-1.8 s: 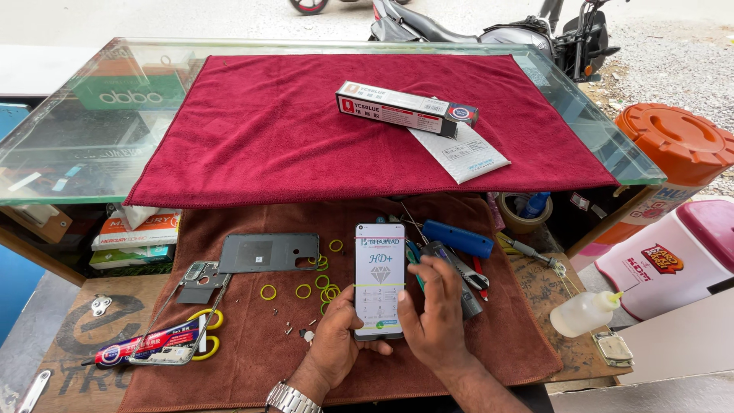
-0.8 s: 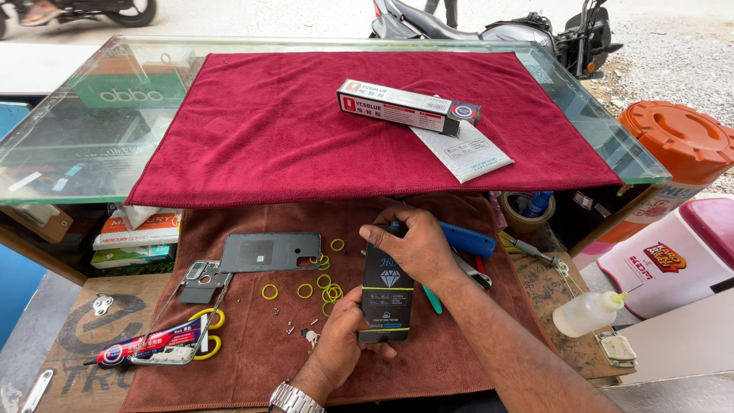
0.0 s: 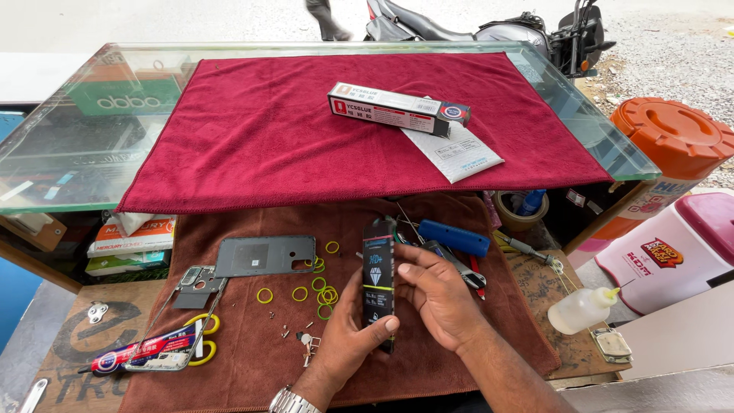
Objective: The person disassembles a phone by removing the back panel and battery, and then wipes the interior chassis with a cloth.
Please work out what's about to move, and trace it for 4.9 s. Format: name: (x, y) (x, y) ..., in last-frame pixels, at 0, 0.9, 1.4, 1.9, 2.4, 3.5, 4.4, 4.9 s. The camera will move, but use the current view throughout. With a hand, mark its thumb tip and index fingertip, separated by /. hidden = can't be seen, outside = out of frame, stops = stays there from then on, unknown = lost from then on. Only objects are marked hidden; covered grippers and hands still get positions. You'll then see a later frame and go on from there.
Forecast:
left hand: (401, 318)/(372, 263) (403, 326)/(377, 264) (406, 324)/(370, 269) (408, 326)/(370, 268) (409, 326)/(367, 271) (412, 326)/(378, 262) (410, 322)/(374, 264) (351, 289)/(363, 259)
right hand: (405, 266)/(386, 251) (401, 271)/(392, 263) (405, 271)/(395, 264) (408, 271)/(396, 264) (408, 271)/(396, 264) (411, 269)/(399, 266) (416, 274)/(395, 263) (393, 323)/(394, 261)

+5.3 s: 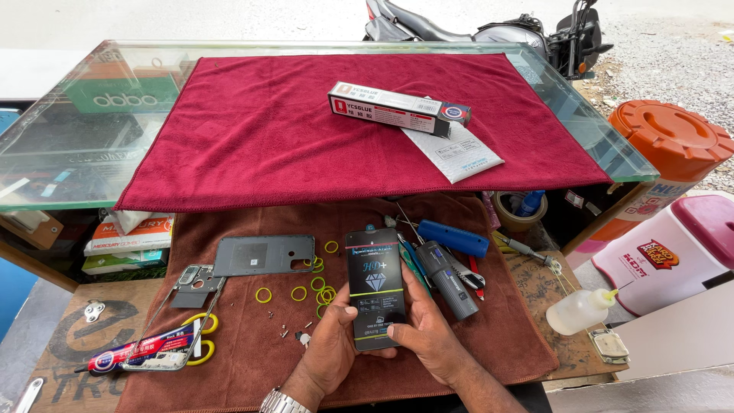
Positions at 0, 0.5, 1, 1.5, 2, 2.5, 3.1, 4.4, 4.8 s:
right hand: (390, 330)/(399, 258) (368, 312)/(375, 285) (393, 290)/(375, 297) (383, 332)/(377, 280) (384, 326)/(382, 278) (383, 318)/(375, 285) (364, 305)/(372, 286) (379, 305)/(375, 291) (377, 321)/(373, 285)

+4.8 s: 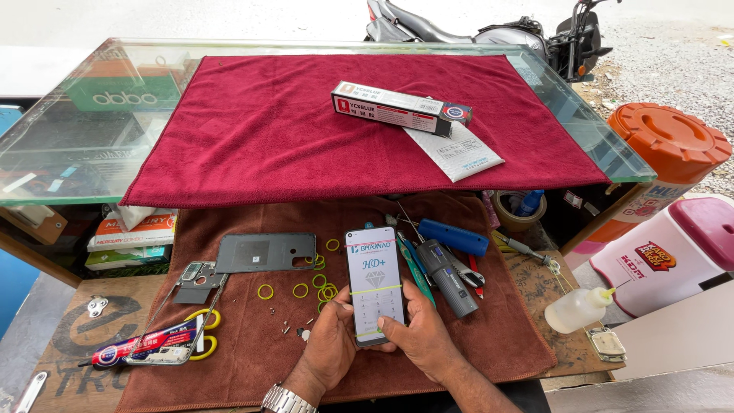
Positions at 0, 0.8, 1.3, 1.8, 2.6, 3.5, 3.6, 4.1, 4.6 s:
left hand: (350, 302)/(382, 285) (348, 300)/(381, 284) (356, 313)/(377, 283) (358, 334)/(378, 285) (364, 333)/(383, 285) stops
right hand: (380, 319)/(376, 283) (395, 304)/(376, 291) (397, 320)/(375, 287) (395, 324)/(375, 289) (396, 288)/(379, 298) (383, 336)/(377, 282) (378, 334)/(374, 282) (382, 334)/(375, 286) (397, 328)/(376, 294)

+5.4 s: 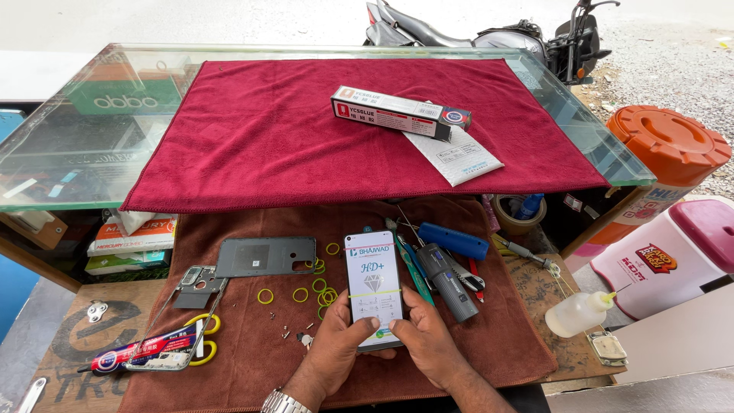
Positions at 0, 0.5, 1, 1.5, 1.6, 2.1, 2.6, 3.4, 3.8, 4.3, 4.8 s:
left hand: (377, 318)/(380, 292) (368, 325)/(378, 291) (365, 331)/(378, 291) (363, 332)/(380, 293) (364, 333)/(380, 293) (360, 329)/(380, 293) (361, 328)/(381, 290) (361, 329)/(381, 289) (359, 329)/(380, 292) (360, 330)/(382, 294) (363, 324)/(380, 294)
right hand: (392, 323)/(380, 289) (392, 312)/(378, 295) (395, 324)/(377, 296) (396, 323)/(377, 296) (396, 324)/(377, 296) (396, 325)/(378, 293) (393, 315)/(377, 297) (391, 299)/(377, 294) (387, 325)/(379, 296) (390, 311)/(376, 299) (374, 325)/(378, 300)

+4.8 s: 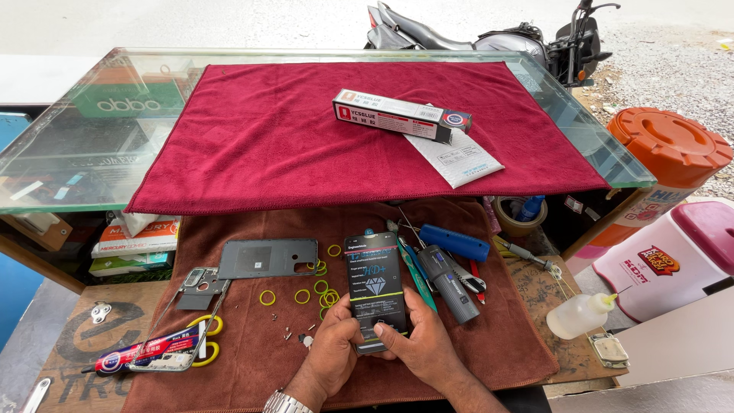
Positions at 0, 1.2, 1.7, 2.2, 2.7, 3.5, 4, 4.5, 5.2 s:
right hand: (374, 326)/(378, 301) (385, 318)/(378, 302) (388, 304)/(378, 295) (384, 301)/(375, 288) (387, 335)/(395, 276) (387, 334)/(394, 276) (384, 335)/(392, 277) (388, 336)/(396, 280) (390, 336)/(394, 278)

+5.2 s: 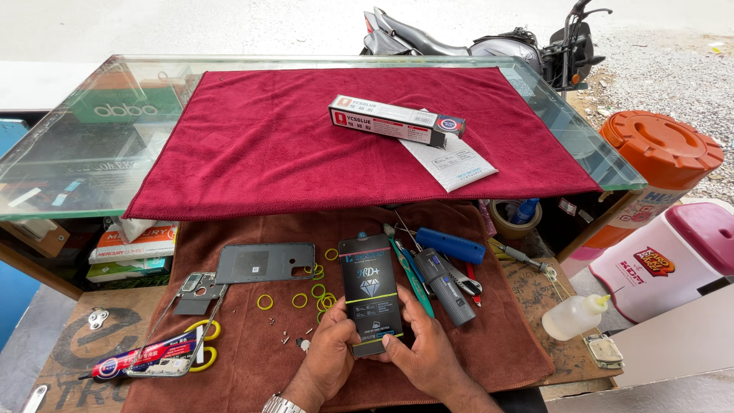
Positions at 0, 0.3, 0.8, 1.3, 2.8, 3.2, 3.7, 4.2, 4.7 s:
left hand: (357, 333)/(374, 298) (357, 332)/(374, 298) (358, 333)/(378, 297) (357, 331)/(375, 297) (338, 291)/(382, 300) (337, 291)/(381, 299) (339, 291)/(383, 300) (342, 298)/(385, 299) (342, 298)/(383, 299)
right hand: (387, 338)/(390, 280) (386, 338)/(390, 279) (385, 337)/(391, 282) (386, 338)/(391, 278) (384, 338)/(392, 284) (386, 341)/(391, 285) (390, 320)/(390, 287) (391, 320)/(393, 289) (383, 323)/(390, 287)

